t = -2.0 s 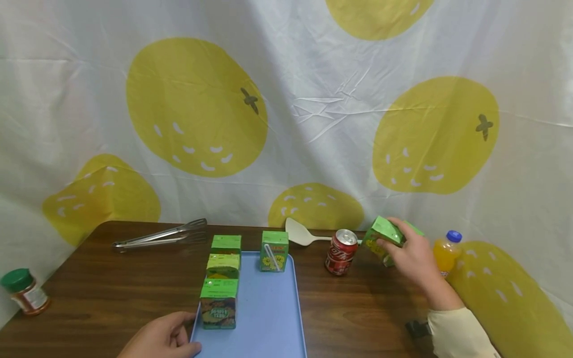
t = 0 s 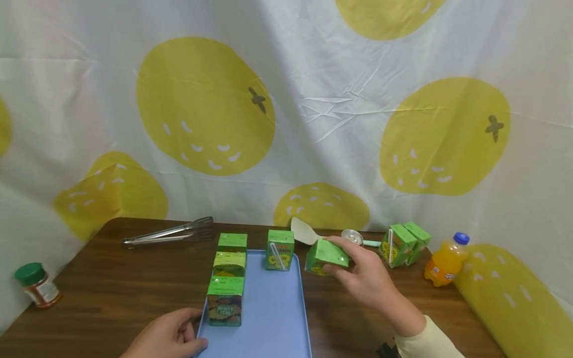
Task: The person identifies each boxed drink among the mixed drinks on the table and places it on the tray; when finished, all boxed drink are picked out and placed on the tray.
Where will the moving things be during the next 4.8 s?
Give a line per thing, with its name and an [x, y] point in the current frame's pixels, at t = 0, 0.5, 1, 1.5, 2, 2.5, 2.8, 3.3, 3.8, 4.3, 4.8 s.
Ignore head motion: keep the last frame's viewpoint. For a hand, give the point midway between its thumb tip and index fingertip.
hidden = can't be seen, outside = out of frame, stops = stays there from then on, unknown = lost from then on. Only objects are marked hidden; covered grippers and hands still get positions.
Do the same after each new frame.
green juice box: [326, 258] [304, 265] [291, 269] [285, 270] [283, 271] stops
right hand: [326, 249] [304, 257] [290, 259] [284, 258] [282, 258] [281, 259] [280, 258] stops

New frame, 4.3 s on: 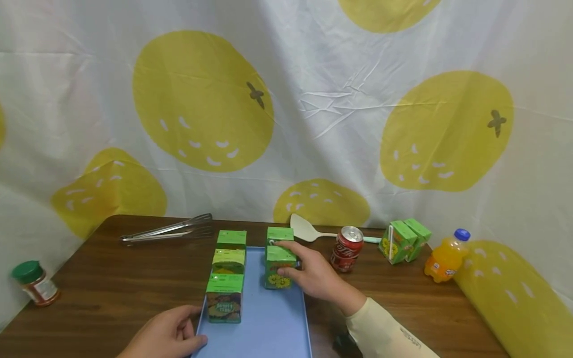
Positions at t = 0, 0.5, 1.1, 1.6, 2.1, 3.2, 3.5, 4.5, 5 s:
right hand: [279, 252] [282, 252] [293, 247] [312, 238] [338, 231] [378, 223] [382, 224] [389, 228] [395, 231]

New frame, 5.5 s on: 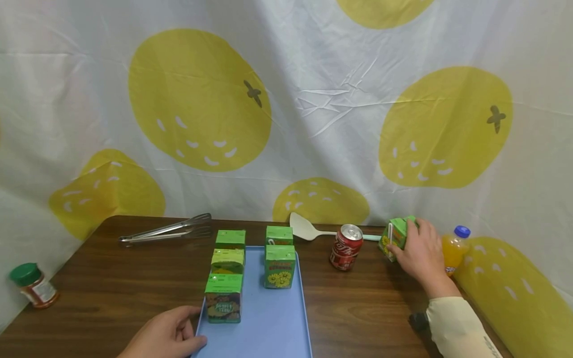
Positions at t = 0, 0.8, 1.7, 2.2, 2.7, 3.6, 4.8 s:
green juice box: [393, 239] [393, 238] [389, 238] [389, 238] [390, 238] [390, 238] [387, 229]
right hand: [396, 229] [396, 229] [390, 230] [389, 229] [388, 229] [387, 231] [387, 219]

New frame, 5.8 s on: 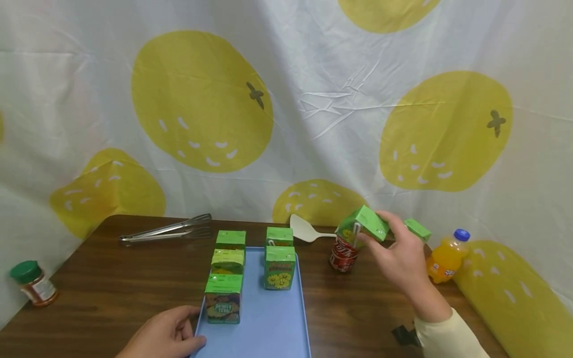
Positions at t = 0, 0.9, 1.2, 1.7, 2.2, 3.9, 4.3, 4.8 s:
green juice box: [362, 229] [306, 268] [296, 280] [291, 289] [290, 293] [286, 297] stops
right hand: [364, 222] [316, 256] [303, 267] [296, 275] [294, 278] [291, 283] stops

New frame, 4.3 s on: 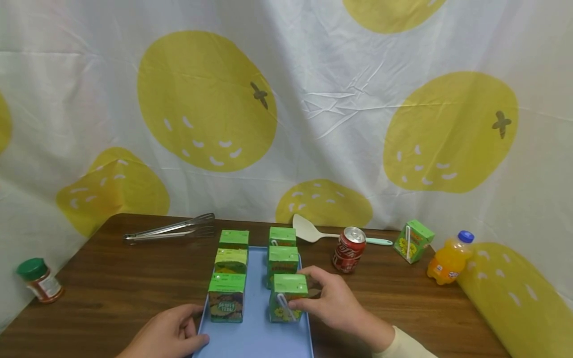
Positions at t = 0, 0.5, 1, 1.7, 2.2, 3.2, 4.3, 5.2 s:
right hand: [294, 285] [294, 286] [297, 287] [311, 277] [332, 266] [377, 238] [394, 231] [397, 226]

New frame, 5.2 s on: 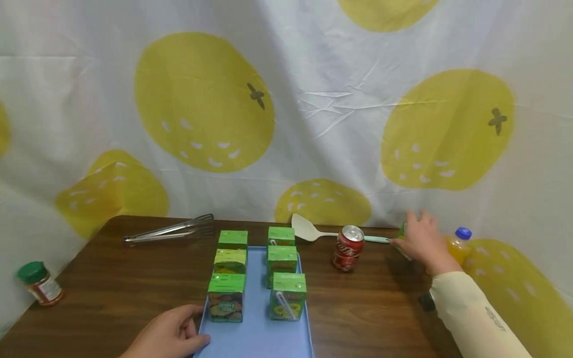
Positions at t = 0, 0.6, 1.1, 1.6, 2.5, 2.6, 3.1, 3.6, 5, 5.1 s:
green juice box: [406, 237] [407, 238] [406, 238] [404, 238] [405, 233] [404, 233] [402, 235] [401, 237] [374, 225] [369, 226]
right hand: [396, 224] [400, 228] [405, 230] [407, 230] [402, 230] [401, 231] [398, 231] [396, 227] [374, 216] [371, 217]

